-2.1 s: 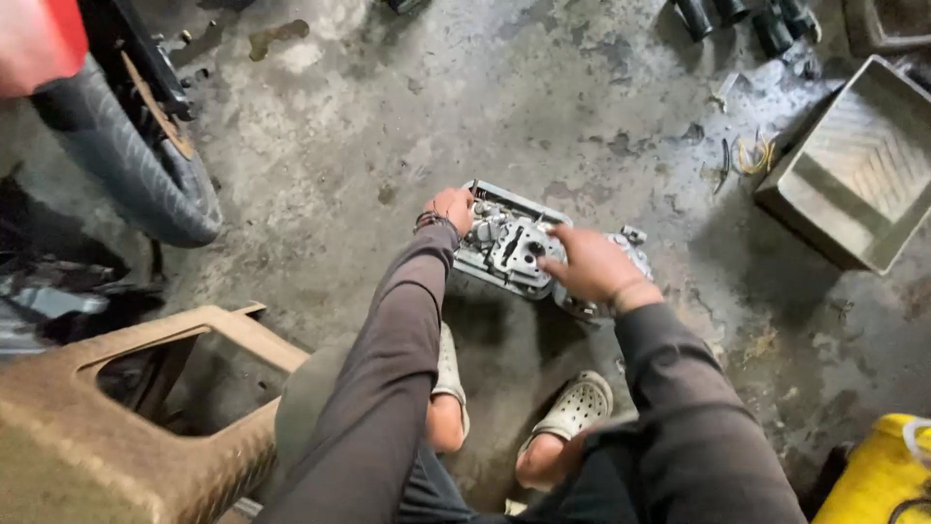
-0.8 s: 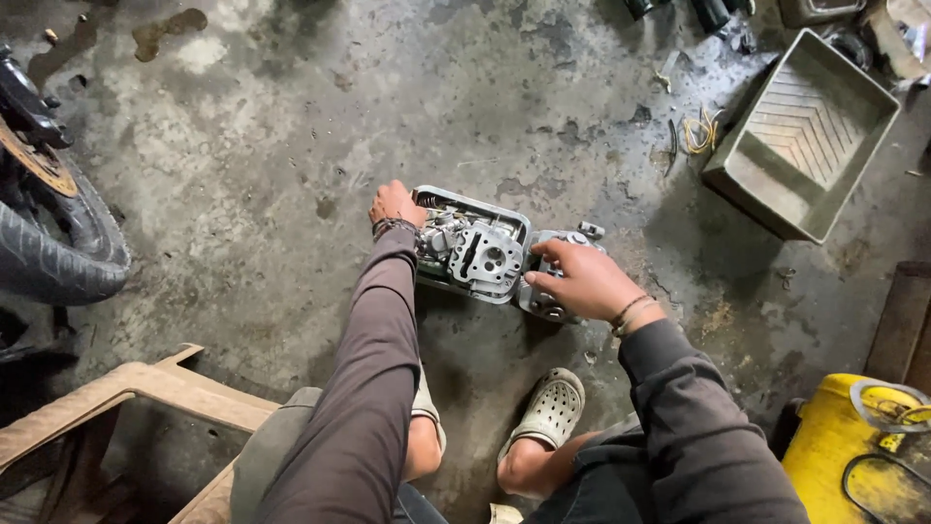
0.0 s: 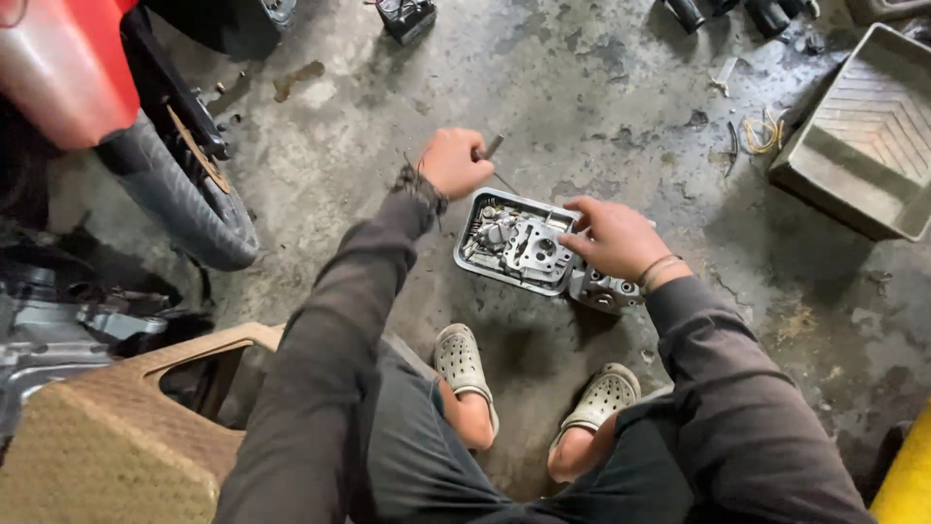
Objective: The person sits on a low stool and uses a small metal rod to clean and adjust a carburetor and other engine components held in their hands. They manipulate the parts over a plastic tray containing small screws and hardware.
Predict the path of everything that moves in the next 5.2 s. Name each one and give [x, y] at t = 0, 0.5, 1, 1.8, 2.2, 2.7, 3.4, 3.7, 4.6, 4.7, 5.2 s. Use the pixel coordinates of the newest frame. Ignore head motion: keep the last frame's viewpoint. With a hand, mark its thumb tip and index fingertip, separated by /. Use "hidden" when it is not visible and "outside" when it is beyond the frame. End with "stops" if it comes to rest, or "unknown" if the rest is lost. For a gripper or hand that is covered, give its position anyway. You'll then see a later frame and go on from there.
small metal T-handle wrench: [492, 163] [691, 254] [837, 293] [604, 288] [660, 265] [677, 265] [686, 273] [691, 269] [763, 272] [738, 269] [654, 276]
grey metal cylinder head with rocker arms: [538, 250] [538, 250] [538, 250] [538, 250] [538, 250] [538, 250] [547, 253] [546, 250] [512, 266] [518, 272] [550, 287]
left hand: [485, 165]/[479, 164] [589, 245]/[590, 216] [635, 297]/[614, 303] [605, 300]/[592, 290] [514, 198]/[502, 241] [515, 292]/[530, 237] [553, 248]/[559, 232] [536, 274]/[555, 230] [459, 264]/[493, 245] [455, 273]/[493, 257] [506, 278]/[539, 250]
right hand: [562, 240]/[564, 207] [662, 223]/[668, 247] [791, 252]/[733, 297] [596, 310]/[614, 321] [644, 293]/[657, 316] [678, 275]/[685, 305] [693, 287]/[690, 309] [700, 279]/[703, 310] [758, 271]/[703, 256] [726, 283]/[674, 274] [581, 312]/[634, 279]

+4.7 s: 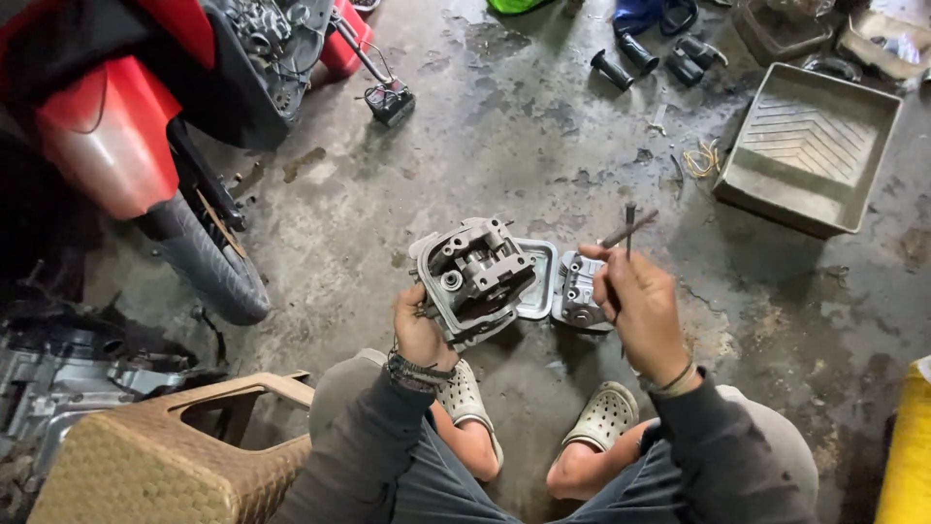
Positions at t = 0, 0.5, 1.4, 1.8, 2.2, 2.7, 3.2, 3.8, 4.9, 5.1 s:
small metal T-handle wrench: [628, 240] [570, 257] [580, 254] [597, 270] [643, 261] [638, 264] [614, 258] [601, 270] [585, 274] [589, 272]
grey metal cylinder head with rocker arms: [474, 278] [491, 283] [529, 280] [556, 298] [605, 291] [610, 279] [576, 281] [567, 281] [559, 283] [558, 284]
left hand: [421, 282]/[451, 267] [459, 278]/[487, 256] [488, 276]/[518, 257] [515, 281]/[546, 277] [547, 269]/[574, 277] [551, 264]/[578, 268] [530, 269]/[558, 271] [527, 268]/[553, 272] [520, 270]/[540, 281] [516, 269]/[537, 279]
right hand: [620, 251]/[586, 254] [520, 296]/[557, 263] [552, 298]/[582, 267] [572, 307]/[607, 276] [625, 291]/[636, 277] [632, 281]/[636, 275] [600, 290]/[613, 275] [587, 300]/[607, 274] [585, 289]/[596, 276] [575, 298]/[592, 274]

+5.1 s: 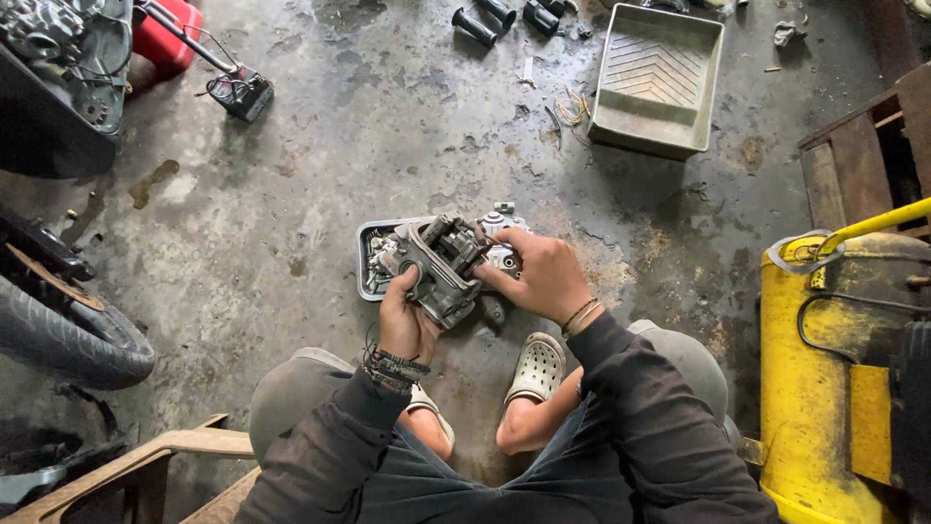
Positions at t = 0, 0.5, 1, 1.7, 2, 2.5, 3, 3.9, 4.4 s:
small metal T-handle wrench: [486, 240] [485, 236] [485, 239] [484, 241] [479, 242] [467, 245] [434, 242] [437, 240] [446, 223]
grey metal cylinder head with rocker arms: [442, 268] [444, 269] [443, 270] [446, 269] [440, 269] [425, 271] [393, 270] stops
left hand: [412, 253]/[436, 259] [418, 261]/[442, 264] [416, 259]/[441, 262] [418, 260]/[440, 261] [418, 260]/[438, 258] [403, 260]/[426, 259] [366, 266]/[392, 262] [380, 267]/[399, 263] [364, 266]/[388, 263]
right hand: [478, 270]/[490, 241] [479, 279]/[495, 243] [479, 275]/[490, 245] [493, 263]/[492, 249] [486, 268]/[487, 249] [474, 265]/[475, 246] [435, 272]/[438, 240] [438, 269]/[445, 241] [438, 249]/[437, 241]

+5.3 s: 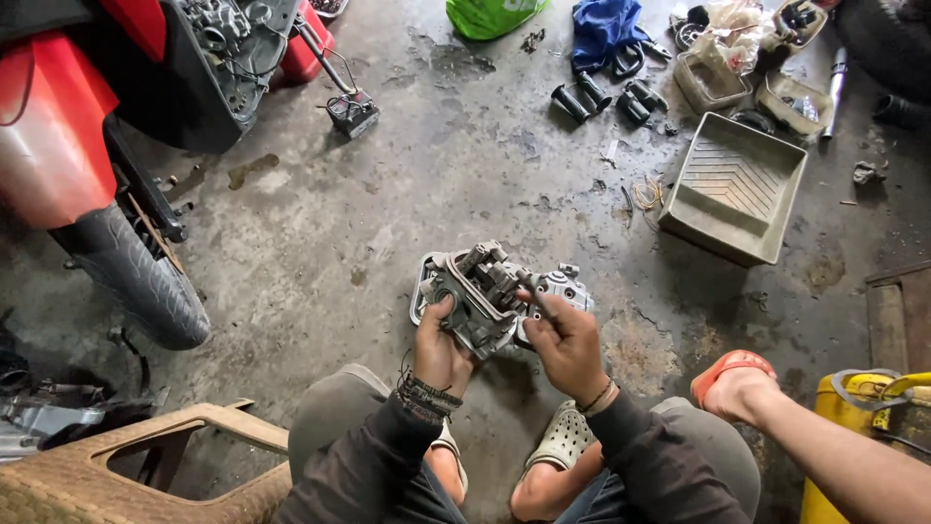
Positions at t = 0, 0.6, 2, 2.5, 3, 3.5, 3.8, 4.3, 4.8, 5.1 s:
small metal T-handle wrench: [537, 301] [542, 291] [542, 295] [523, 300] [541, 281] [542, 286] [540, 282] [530, 296] [527, 285] [518, 293]
right hand: [525, 319]/[518, 300] [531, 304]/[522, 290] [533, 315]/[515, 297] [525, 312]/[509, 300] [539, 298]/[517, 291] [539, 305]/[518, 293] [540, 302]/[519, 291] [529, 310]/[507, 298] [529, 299]/[508, 291] [521, 305]/[505, 295]

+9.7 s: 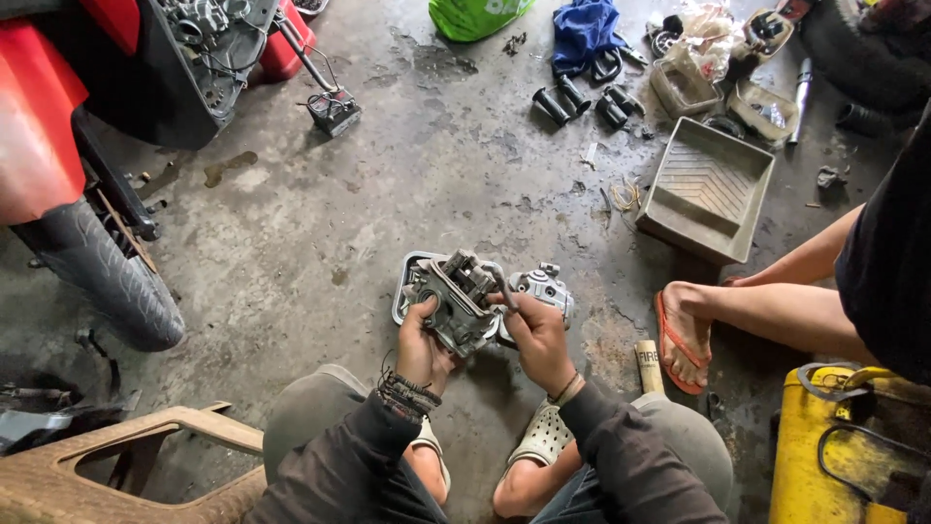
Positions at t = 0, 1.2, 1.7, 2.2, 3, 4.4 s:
small metal T-handle wrench: [505, 291] [522, 276] [537, 269] [507, 293] stops
right hand: [511, 307]/[491, 297] [521, 292]/[504, 287] [527, 291]/[507, 289] [509, 307]/[488, 299] stops

